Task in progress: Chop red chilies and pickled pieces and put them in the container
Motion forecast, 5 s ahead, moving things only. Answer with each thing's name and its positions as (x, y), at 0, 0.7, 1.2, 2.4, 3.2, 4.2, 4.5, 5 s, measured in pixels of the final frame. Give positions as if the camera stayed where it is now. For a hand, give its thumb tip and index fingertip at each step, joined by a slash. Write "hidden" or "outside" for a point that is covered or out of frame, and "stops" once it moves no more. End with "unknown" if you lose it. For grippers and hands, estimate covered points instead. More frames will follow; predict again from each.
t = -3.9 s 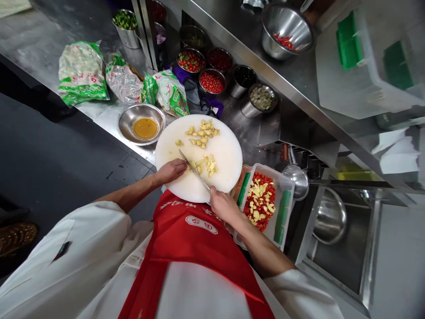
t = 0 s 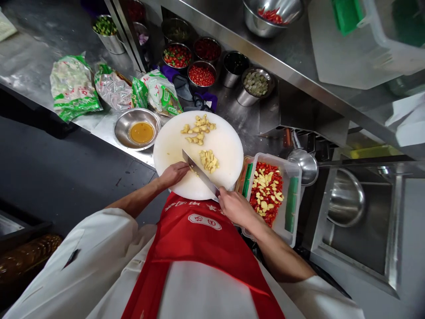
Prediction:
steel cleaver with black handle: (201, 174) (202, 174) (219, 177) (206, 169) (207, 172) (201, 172) stops
bunch of ginger chunks: (195, 139) (195, 139) (194, 138) (186, 164) (192, 168) stops
left hand: (187, 171)/(191, 171) (187, 170)/(191, 170) (190, 144)/(195, 141) (187, 170)/(191, 165) (189, 167)/(190, 167) stops
right hand: (219, 198)/(218, 198) (219, 197)/(219, 197) (231, 202)/(230, 204) (219, 192)/(219, 193) (218, 200)/(216, 194) (214, 196)/(214, 197) stops

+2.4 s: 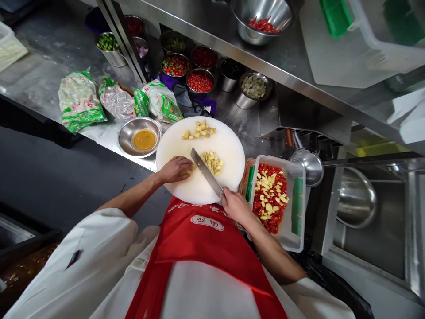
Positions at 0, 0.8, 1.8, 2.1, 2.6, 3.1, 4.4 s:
steel cleaver with black handle: (208, 174) (209, 176) (203, 176) (201, 176) (201, 176) (210, 184) (200, 174)
right hand: (222, 196)/(222, 196) (221, 204)/(219, 198) (217, 201)/(218, 201) (216, 200)/(218, 200) (216, 201)/(217, 201) (227, 213)/(227, 211) (212, 198)/(213, 198)

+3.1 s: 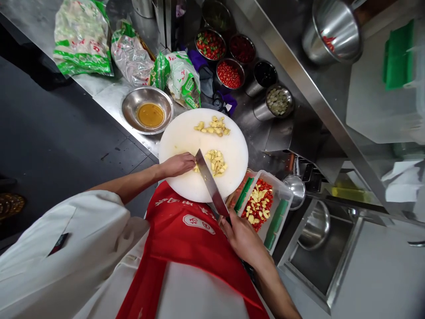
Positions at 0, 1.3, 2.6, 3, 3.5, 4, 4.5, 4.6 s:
steel cleaver with black handle: (211, 184) (204, 171) (198, 174) (200, 173) (199, 173) (198, 175) (199, 177) (198, 180)
left hand: (194, 168)/(196, 169) (193, 169)/(195, 169) (189, 169)/(190, 169) (189, 169)/(190, 169) (187, 169)/(188, 170) (186, 170)/(188, 170) (182, 171)/(186, 171) (182, 171)/(186, 171)
right hand: (222, 218)/(221, 215) (210, 199)/(210, 198) (209, 204)/(209, 204) (210, 204)/(209, 205) (211, 206)/(211, 206) (211, 209)/(211, 209) stops

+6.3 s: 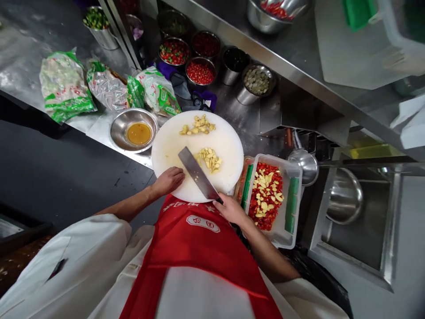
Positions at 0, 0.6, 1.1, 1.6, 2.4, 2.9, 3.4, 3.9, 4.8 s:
steel cleaver with black handle: (199, 175) (200, 195) (210, 170) (200, 166) (192, 156) (191, 159) (193, 162) (193, 163) (189, 156)
bunch of ginger chunks: (191, 130) (201, 124) (178, 144) (180, 141) (187, 154) (185, 156) (185, 157) (185, 155) (182, 155)
left hand: (184, 178)/(187, 178) (202, 133)/(198, 129) (171, 151)/(170, 143) (174, 140)/(175, 137) (185, 158)/(188, 157) (184, 159)/(185, 158) (184, 159)/(185, 157) (184, 158)/(184, 158) (180, 158)/(184, 157)
right hand: (213, 201)/(214, 202) (222, 219)/(215, 216) (215, 196)/(212, 195) (203, 195)/(200, 192) (195, 189)/(196, 189) (196, 187)/(197, 187) (195, 187)/(197, 187) (195, 187)/(196, 188) (193, 184)/(195, 185)

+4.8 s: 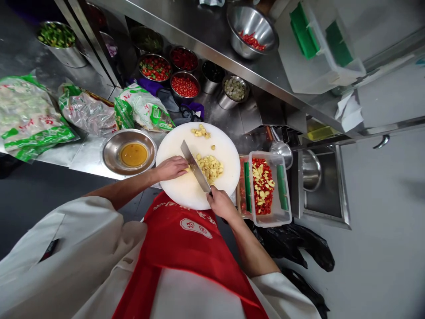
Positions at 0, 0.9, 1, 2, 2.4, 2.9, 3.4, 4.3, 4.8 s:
right hand: (208, 194)/(208, 193) (207, 198)/(206, 198) (207, 198)/(205, 197) (206, 200)/(205, 200) (204, 196)/(203, 196) (210, 204)/(210, 205) (204, 194)/(204, 196) (203, 203)/(202, 202) (201, 203)/(201, 202)

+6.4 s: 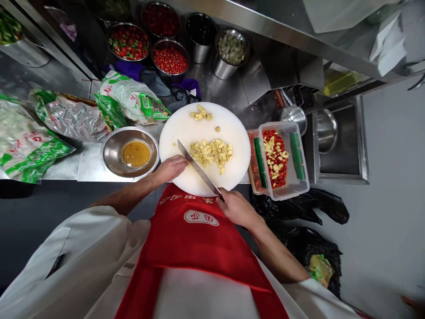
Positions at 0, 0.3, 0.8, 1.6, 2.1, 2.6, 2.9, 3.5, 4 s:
steel cleaver with black handle: (200, 170) (200, 171) (195, 167) (224, 166) (256, 182) (246, 176) (246, 174) (242, 180) (222, 163)
pile of sliced ginger: (212, 152) (212, 152) (212, 152) (229, 154) (233, 148) stops
bunch of ginger chunks: (201, 114) (201, 114) (201, 114) (201, 114) (201, 114) (201, 114) (201, 114) (201, 113) (185, 121)
left hand: (185, 167)/(188, 168) (184, 168)/(187, 169) (183, 168)/(185, 170) (232, 164)/(232, 147) (213, 118)/(209, 114) (231, 139)/(228, 137) (218, 140)/(217, 139) (203, 117)/(203, 114) (185, 125)/(187, 122)
right hand: (214, 196)/(213, 194) (213, 196)/(212, 195) (212, 195)/(211, 195) (243, 197)/(228, 182) (289, 220)/(272, 203) (280, 207)/(263, 192) (283, 206)/(266, 190) (277, 212)/(258, 196) (241, 197)/(229, 179)

